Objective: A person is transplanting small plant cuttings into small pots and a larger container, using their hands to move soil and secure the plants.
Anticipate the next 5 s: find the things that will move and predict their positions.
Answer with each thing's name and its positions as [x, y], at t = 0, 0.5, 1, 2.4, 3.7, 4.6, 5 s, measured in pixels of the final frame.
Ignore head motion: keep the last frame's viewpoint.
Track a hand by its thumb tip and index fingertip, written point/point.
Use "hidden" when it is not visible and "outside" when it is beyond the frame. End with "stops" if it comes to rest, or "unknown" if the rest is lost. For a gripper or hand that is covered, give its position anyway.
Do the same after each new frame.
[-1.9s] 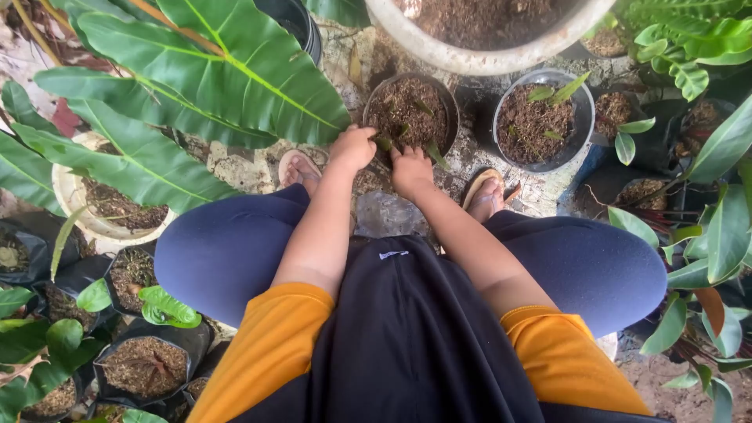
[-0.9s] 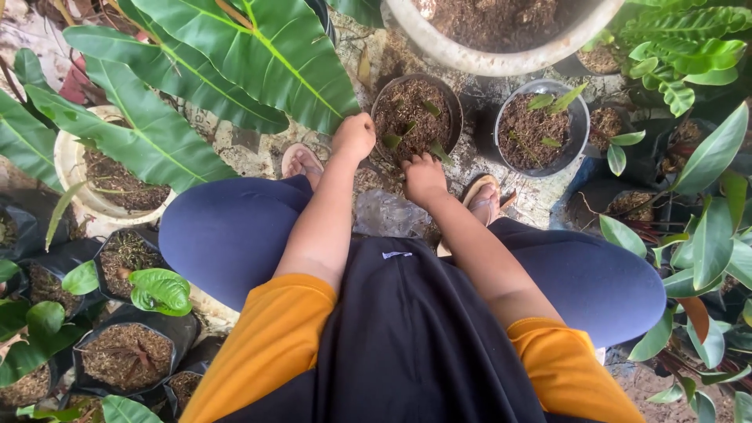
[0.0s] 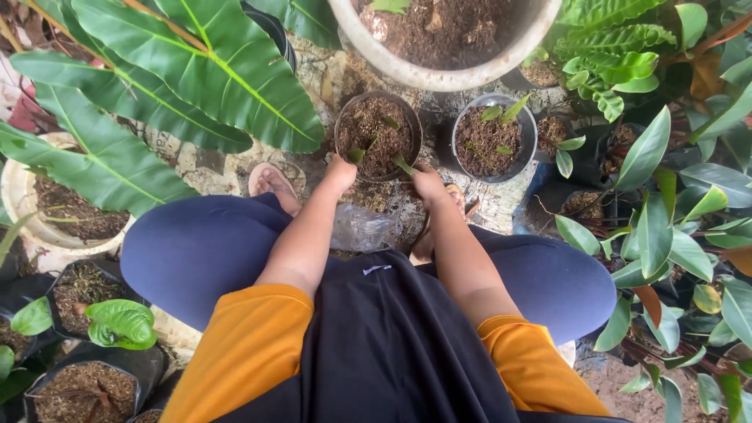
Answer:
long green leaf cutting: hidden hidden hidden hidden hidden [442, 11] [391, 2]
left hand: [353, 166]/[336, 158] [352, 164]/[335, 159] [351, 166]/[335, 161] [344, 152]/[334, 135] [378, 64]/[366, 34] [388, 56]/[385, 33] [394, 47]/[400, 47]
right hand: [403, 166]/[411, 167] [467, 158]/[450, 160] [475, 155]/[464, 152] [400, 173]/[404, 182] [392, 20]/[390, 8] outside outside

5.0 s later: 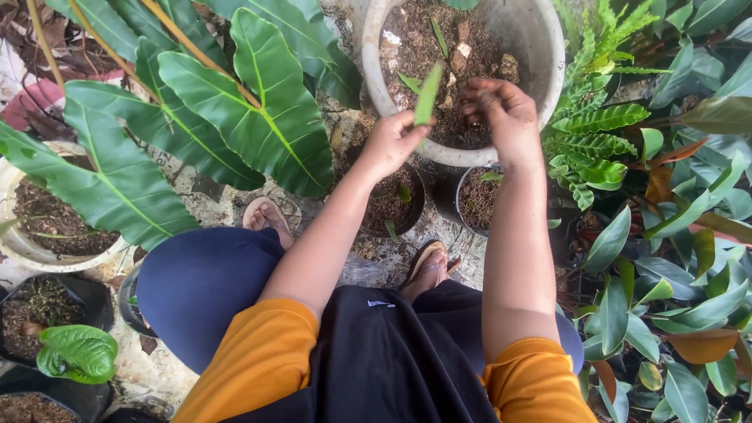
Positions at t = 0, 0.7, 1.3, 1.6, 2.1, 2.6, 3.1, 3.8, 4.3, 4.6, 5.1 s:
long green leaf cutting: [429, 94] [396, 92] [398, 98] [403, 101] [400, 99] [389, 96] [390, 181] [370, 202] hidden hidden hidden
left hand: [425, 130]/[429, 131] [398, 108]/[403, 108] [407, 114]/[410, 115] [403, 116]/[406, 120] [405, 115]/[409, 115] [396, 112]/[401, 107] [389, 194]/[394, 195] [362, 229]/[364, 221] stops
right hand: [479, 89]/[474, 85] [427, 134]/[429, 121] [436, 133]/[452, 114] [420, 146]/[436, 137] [420, 151]/[426, 138] [455, 122]/[458, 115] [468, 119]/[468, 109] [452, 195]/[448, 186] [389, 218]/[387, 207] [379, 222]/[384, 210] [378, 220]/[383, 210]

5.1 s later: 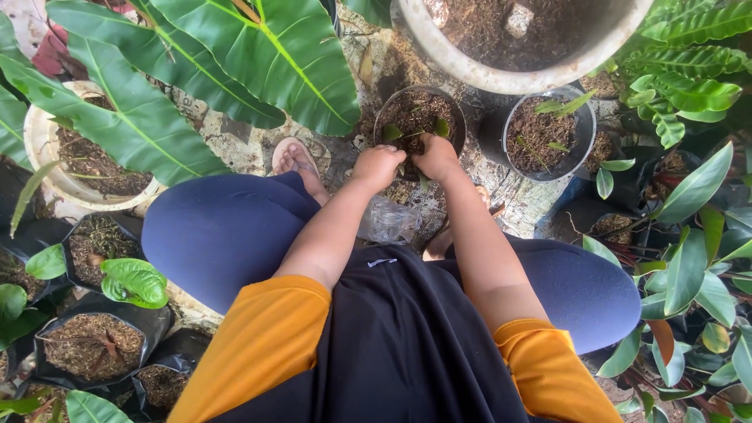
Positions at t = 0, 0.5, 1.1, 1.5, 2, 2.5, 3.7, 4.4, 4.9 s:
right hand: [411, 160]/[416, 149] [413, 156]/[413, 151] [413, 158]/[401, 149] [443, 157]/[438, 148] [425, 201]/[419, 185] [406, 194]/[397, 167] [413, 209]/[407, 174] [508, 57]/[503, 41] [499, 70]/[501, 76]

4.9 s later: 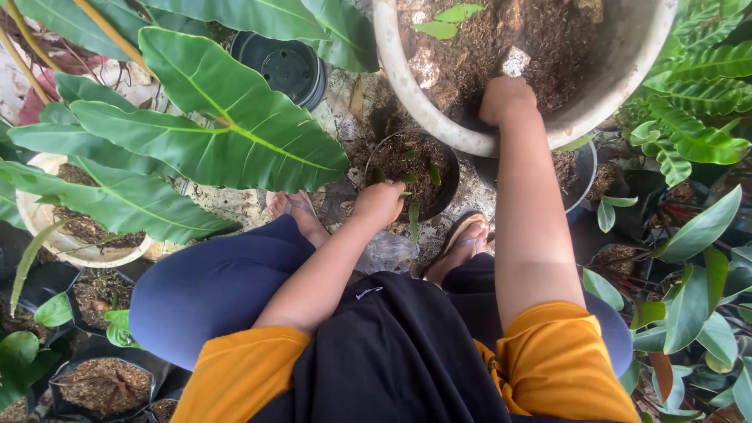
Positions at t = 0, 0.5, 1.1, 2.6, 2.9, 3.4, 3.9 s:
handful of dark soil: hidden hidden hidden [465, 193] [437, 196] hidden hidden
right hand: [494, 110]/[496, 114] [454, 116]/[458, 104] [461, 115]/[454, 107] [467, 196]/[467, 179] [444, 206]/[445, 194] [415, 200]/[413, 191] [408, 199]/[411, 187]

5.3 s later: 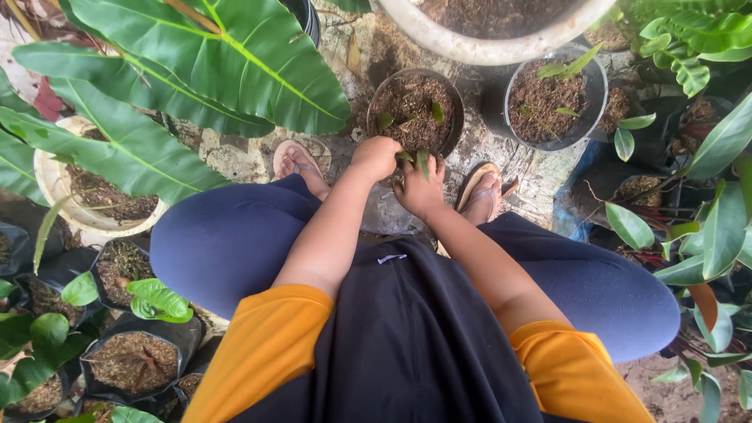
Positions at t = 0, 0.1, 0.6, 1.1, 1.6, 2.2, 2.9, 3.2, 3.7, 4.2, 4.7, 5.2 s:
small dark round plant pot: [415, 114] [415, 114] [415, 114] [415, 114] [415, 114] [415, 114] [415, 114] [415, 114] [415, 114] [414, 115] [402, 109] [401, 105]
left hand: [393, 158]/[396, 162] [392, 157]/[394, 159] [388, 156]/[399, 156] [391, 152]/[392, 150] [389, 159]/[394, 155] [387, 161]/[390, 164] [383, 158]/[387, 160] [382, 160]/[386, 161] [385, 160]/[390, 166] [391, 159]/[370, 151] [357, 123]/[353, 112] [358, 121]/[357, 103]
right hand: [396, 186]/[403, 165] [398, 186]/[402, 166] [396, 187]/[402, 163] [399, 185]/[404, 161] [403, 187]/[406, 167] [402, 190]/[403, 168] [413, 189]/[410, 170] [415, 188]/[409, 174] [427, 189]/[421, 175] [442, 148]/[452, 143] [409, 159]/[419, 158] [421, 146]/[422, 147]

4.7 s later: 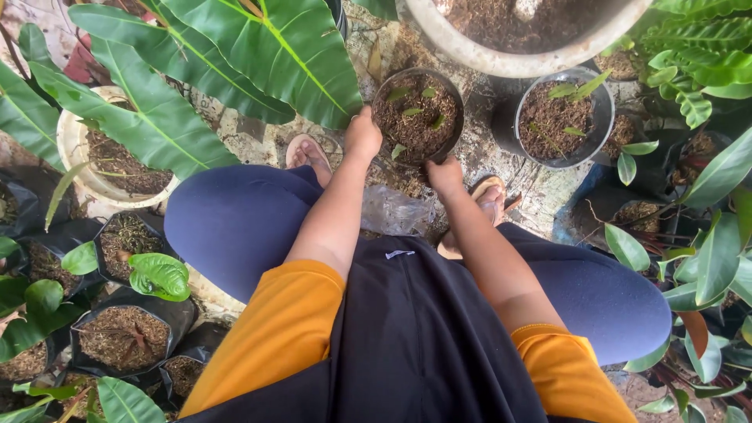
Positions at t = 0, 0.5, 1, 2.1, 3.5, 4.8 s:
left hand: [374, 123]/[370, 113] [375, 121]/[375, 104] [372, 124]/[369, 117] [399, 140]/[388, 131] [399, 162]/[396, 151] [443, 115]/[446, 106]
right hand: [420, 163]/[429, 164] [432, 152]/[432, 153] [434, 162]/[442, 160] [406, 149]/[402, 134] [409, 169]/[406, 156] [481, 127]/[483, 125]

